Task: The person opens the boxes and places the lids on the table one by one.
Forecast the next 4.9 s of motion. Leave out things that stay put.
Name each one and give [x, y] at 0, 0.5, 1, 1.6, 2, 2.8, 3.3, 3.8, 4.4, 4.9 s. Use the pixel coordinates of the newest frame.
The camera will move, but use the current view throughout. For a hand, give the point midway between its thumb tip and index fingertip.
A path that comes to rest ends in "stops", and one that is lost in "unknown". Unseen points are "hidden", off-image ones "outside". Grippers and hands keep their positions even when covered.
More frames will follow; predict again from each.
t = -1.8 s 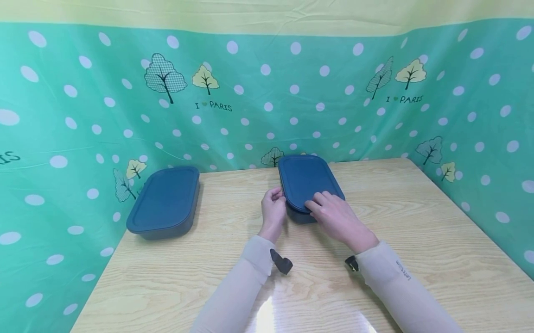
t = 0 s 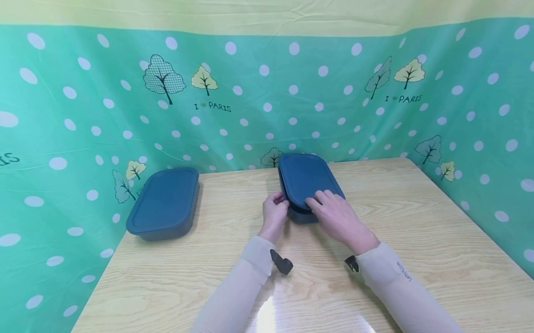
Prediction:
dark blue plastic lid: [310, 180] [310, 180] [311, 179] [312, 177] [312, 175] [314, 170] [315, 168] [317, 166] [321, 162] [326, 161]
right hand: [311, 207] [312, 207] [314, 205] [315, 204] [317, 202] [323, 197] [325, 196] [328, 193] [335, 190] [340, 188]

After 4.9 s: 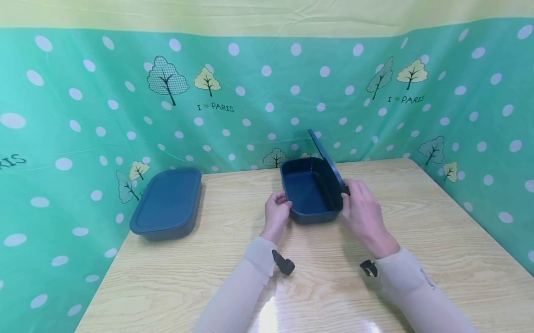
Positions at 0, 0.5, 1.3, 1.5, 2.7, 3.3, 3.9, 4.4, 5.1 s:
dark blue plastic lid: [328, 161] [333, 164] [339, 163] [340, 163] [346, 163] [348, 163] [351, 163] stops
right hand: [342, 188] [348, 186] [354, 184] [356, 184] [364, 182] [368, 181] [371, 180] stops

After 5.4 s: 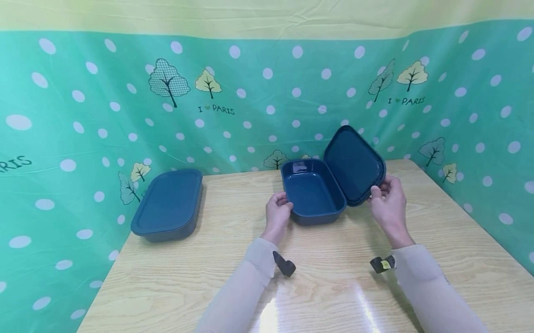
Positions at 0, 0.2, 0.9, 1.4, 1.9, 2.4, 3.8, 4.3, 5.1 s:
dark blue plastic lid: [355, 166] [356, 166] [357, 167] [359, 167] [360, 168] [362, 169] [364, 174] stops
right hand: [377, 182] [378, 183] [382, 184] [384, 184] [385, 186] [387, 188] [388, 193] stops

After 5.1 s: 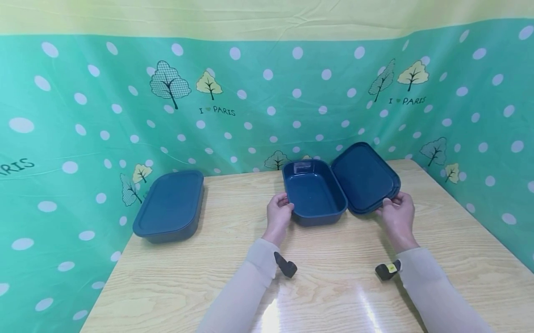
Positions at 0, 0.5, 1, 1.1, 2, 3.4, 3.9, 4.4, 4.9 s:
dark blue plastic lid: [365, 178] [367, 180] [369, 182] [369, 182] [369, 186] [367, 190] stops
right hand: [390, 197] [395, 198] [398, 200] [398, 200] [399, 205] [396, 210] [396, 212] [397, 210] [398, 203]

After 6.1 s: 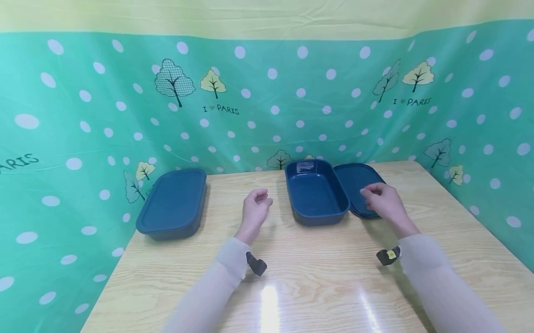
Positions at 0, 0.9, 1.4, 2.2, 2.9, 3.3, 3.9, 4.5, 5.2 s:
left hand: [266, 196] [241, 197] [220, 196] [192, 202] [166, 204] [154, 205] [143, 207] [134, 210] [129, 216]
right hand: [364, 189] [322, 185] [297, 185] [267, 189] [242, 196] [231, 199] [214, 207] [199, 213] [191, 220]

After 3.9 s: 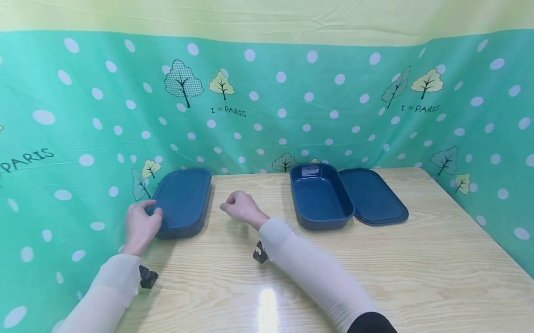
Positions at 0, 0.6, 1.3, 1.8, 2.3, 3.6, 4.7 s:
dark blue box with lid: [179, 202] [179, 202] [178, 203] [179, 202] [179, 202] [190, 201] [200, 202]
left hand: [149, 205] [140, 207] [135, 213] [134, 214] [135, 214] [149, 213] [160, 212]
right hand: [219, 207] [203, 213] [196, 219] [196, 218] [196, 219] [208, 217] [220, 216]

